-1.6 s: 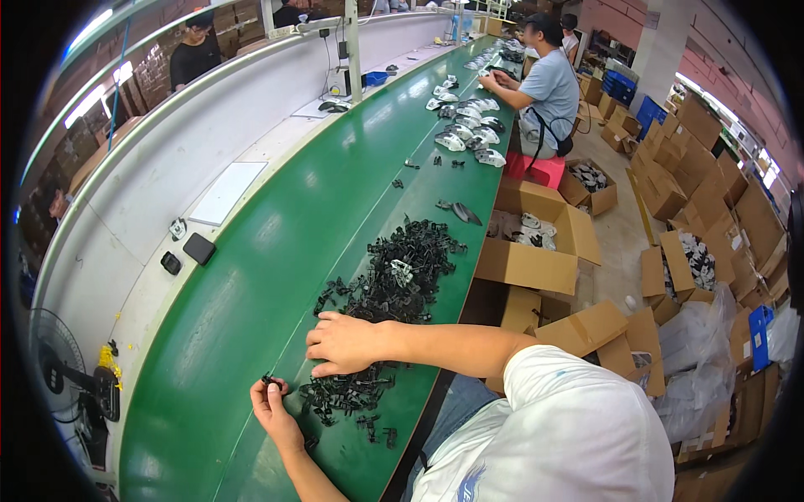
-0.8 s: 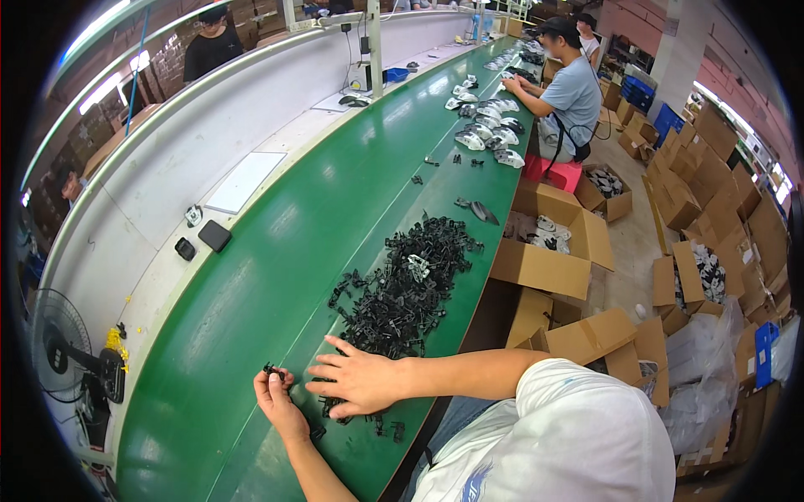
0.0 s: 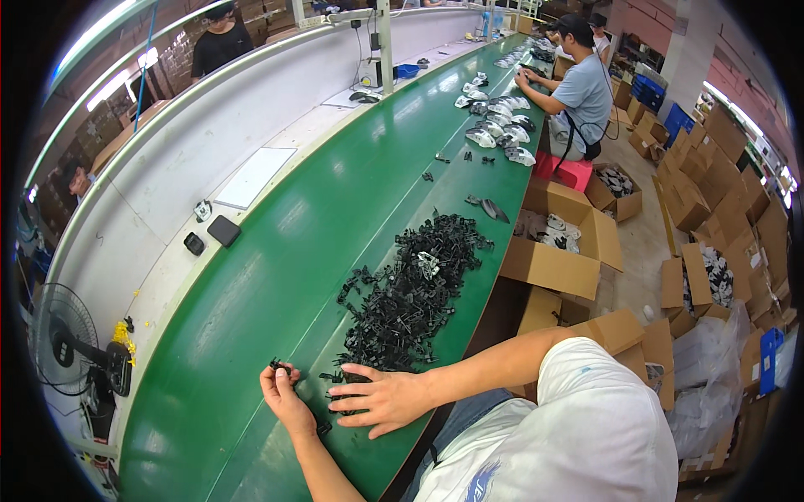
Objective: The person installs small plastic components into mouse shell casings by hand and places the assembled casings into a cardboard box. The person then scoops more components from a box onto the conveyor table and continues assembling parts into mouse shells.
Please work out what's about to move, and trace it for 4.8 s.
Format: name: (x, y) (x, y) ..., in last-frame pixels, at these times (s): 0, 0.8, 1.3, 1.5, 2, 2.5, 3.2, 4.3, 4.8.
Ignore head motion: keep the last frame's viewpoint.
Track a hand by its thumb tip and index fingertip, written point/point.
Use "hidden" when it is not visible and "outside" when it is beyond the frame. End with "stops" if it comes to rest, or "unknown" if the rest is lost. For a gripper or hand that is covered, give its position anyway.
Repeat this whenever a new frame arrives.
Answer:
right hand: (374, 441)/(342, 425) outside outside outside outside (374, 417)/(358, 364) (513, 413)/(506, 440) outside outside

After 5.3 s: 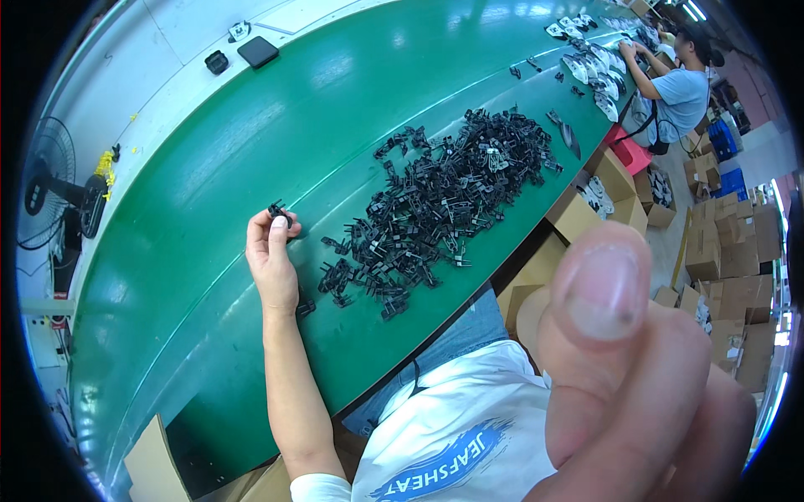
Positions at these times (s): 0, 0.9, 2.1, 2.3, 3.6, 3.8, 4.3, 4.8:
small black plastic component: hidden (281, 214) (236, 225) (222, 211) (243, 206) stops
right hand: (700, 453)/(712, 467) (593, 436)/(598, 436) (253, 227)/(242, 212) (239, 215)/(235, 205) (259, 197)/(261, 197) stops

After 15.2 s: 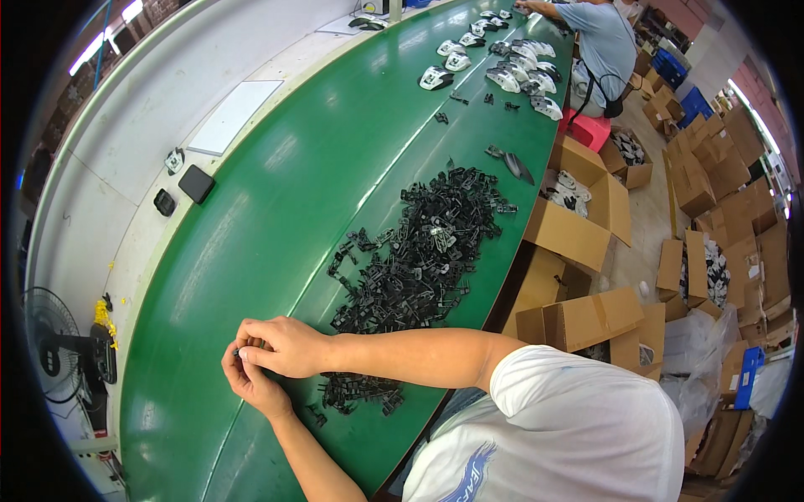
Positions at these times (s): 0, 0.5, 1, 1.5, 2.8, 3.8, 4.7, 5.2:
small black plastic component: (237, 351) (237, 352) (236, 350) (235, 347) (235, 354) (234, 356) (233, 358) (218, 343)
left hand: (242, 354)/(239, 341) (242, 354)/(239, 341) (242, 351)/(243, 338) (242, 352)/(247, 344) (240, 353)/(240, 339) (239, 353)/(238, 339) (240, 355)/(237, 340) (217, 359)/(211, 344)
right hand: (245, 353)/(246, 345) (245, 353)/(246, 347) (244, 352)/(245, 347) (243, 349)/(245, 341) (246, 359)/(242, 348) (246, 359)/(242, 347) (244, 357)/(241, 349) (235, 332)/(237, 331)

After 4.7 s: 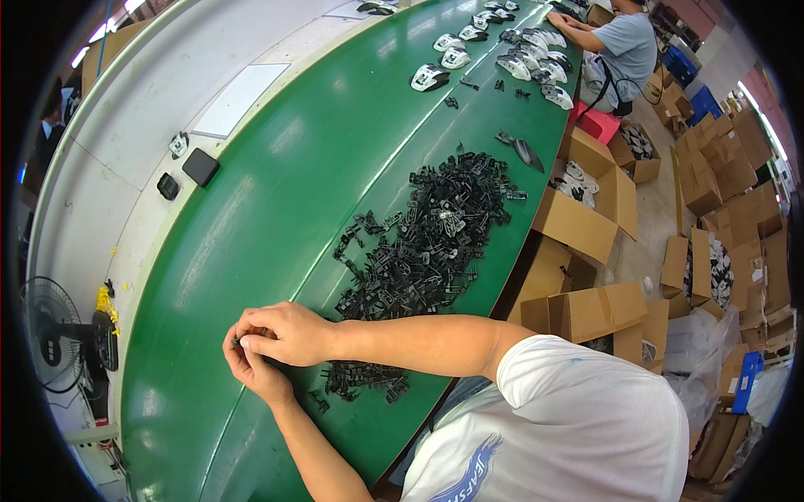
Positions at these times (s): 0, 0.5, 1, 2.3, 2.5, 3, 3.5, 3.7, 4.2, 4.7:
small black plastic component: (236, 341) (221, 326) (203, 272) (219, 401) (232, 455) (275, 459) (288, 447) (292, 448) (302, 439) (317, 428)
white and black mouse shell: (430, 78) (430, 78) (430, 78) (201, 412) (239, 460) (277, 458) (294, 445) (298, 444) (303, 436) (311, 430)
left hand: (243, 339)/(241, 323) (220, 343)/(214, 327) (262, 209)/(259, 201) (193, 443)/(179, 387) (241, 490)/(214, 439) (274, 480)/(258, 437) (280, 467)/(272, 430) (280, 465)/(274, 429) (283, 458)/(281, 412) (297, 455)/(289, 409)
right hand: (248, 341)/(245, 332) (239, 315)/(241, 314) (211, 261)/(212, 271) (224, 380)/(223, 370) (242, 454)/(238, 441) (277, 451)/(276, 446) (303, 446)/(295, 441) (315, 452)/(285, 440) (345, 446)/(318, 445) (359, 441)/(331, 437)

